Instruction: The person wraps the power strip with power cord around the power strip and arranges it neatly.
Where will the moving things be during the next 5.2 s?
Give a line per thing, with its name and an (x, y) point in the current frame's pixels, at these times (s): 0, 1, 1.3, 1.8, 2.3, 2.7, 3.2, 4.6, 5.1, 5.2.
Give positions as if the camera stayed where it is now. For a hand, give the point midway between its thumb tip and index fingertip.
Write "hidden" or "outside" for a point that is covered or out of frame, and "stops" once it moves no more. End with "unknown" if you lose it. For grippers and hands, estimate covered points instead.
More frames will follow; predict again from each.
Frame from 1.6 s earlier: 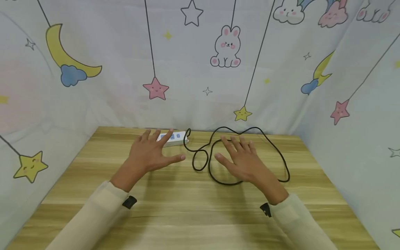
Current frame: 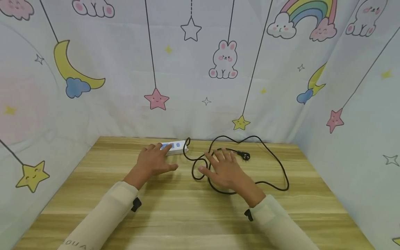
white power strip with black cord: (172, 147) (172, 147) (172, 147) (172, 147) (172, 147) (175, 147) (174, 147) (174, 147) (178, 144) (179, 143)
left hand: (171, 154) (170, 150) (168, 150) (168, 150) (169, 148) (169, 147) (169, 147) (168, 148) (172, 145) (174, 144)

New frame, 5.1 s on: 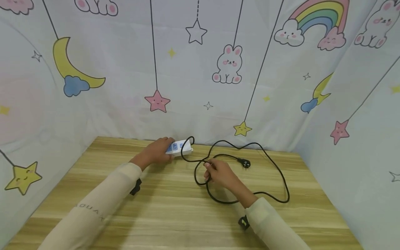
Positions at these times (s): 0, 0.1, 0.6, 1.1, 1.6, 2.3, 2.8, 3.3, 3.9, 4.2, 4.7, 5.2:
white power strip with black cord: (177, 148) (179, 147) (185, 149) (187, 153) (189, 159) (188, 153) (189, 149) (190, 147) (190, 147) (190, 147) (188, 150) (188, 153)
left hand: (171, 149) (173, 148) (180, 149) (183, 153) (185, 158) (182, 154) (183, 152) (185, 150) (186, 149) (185, 149) (184, 151) (184, 154)
right hand: (201, 164) (201, 163) (203, 159) (203, 153) (200, 145) (194, 146) (194, 158) (195, 165) (195, 173) (195, 171) (193, 162) (198, 156)

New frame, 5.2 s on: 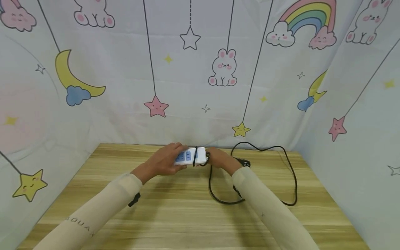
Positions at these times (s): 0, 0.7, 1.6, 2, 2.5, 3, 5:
white power strip with black cord: (189, 156) (192, 160) (194, 161) (191, 157) (191, 150) (192, 149) (200, 160)
left hand: (184, 157) (187, 160) (189, 161) (187, 156) (187, 151) (188, 150) (195, 160)
right hand: (198, 159) (200, 151) (194, 148) (191, 147) (197, 146) (198, 159) unknown

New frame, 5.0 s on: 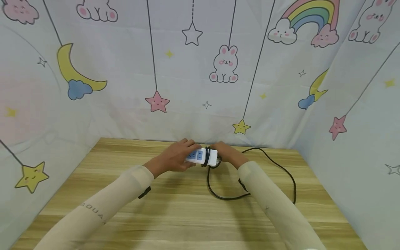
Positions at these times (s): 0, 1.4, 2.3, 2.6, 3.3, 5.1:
white power strip with black cord: (200, 156) (194, 151) (194, 146) (194, 144) (191, 134) (201, 151)
left hand: (195, 155) (190, 151) (191, 146) (190, 145) (185, 137) (197, 152)

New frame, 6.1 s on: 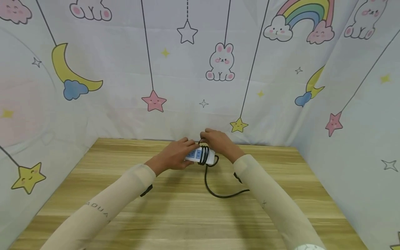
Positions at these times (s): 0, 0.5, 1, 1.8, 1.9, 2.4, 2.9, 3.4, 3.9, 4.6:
white power strip with black cord: (199, 155) (199, 150) (193, 148) (190, 137) (190, 136) (190, 132) (189, 130) (191, 133) (195, 139) (200, 149)
left hand: (193, 154) (192, 150) (191, 148) (184, 140) (183, 139) (183, 135) (182, 134) (184, 136) (189, 142) (193, 151)
right hand: (199, 142) (197, 139) (193, 140) (190, 139) (190, 140) (192, 144) (199, 157) (202, 158) (204, 154) (210, 149)

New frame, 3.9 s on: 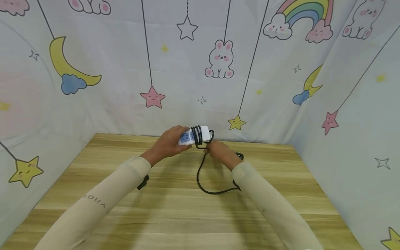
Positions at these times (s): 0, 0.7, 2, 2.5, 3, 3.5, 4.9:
white power strip with black cord: (193, 136) (198, 146) (201, 152) (195, 148) (192, 144) (191, 136) (193, 130)
left hand: (187, 138) (191, 147) (195, 151) (192, 147) (189, 143) (186, 138) (187, 133)
right hand: (202, 151) (208, 146) (197, 138) (195, 138) (192, 137) (192, 136) (201, 152)

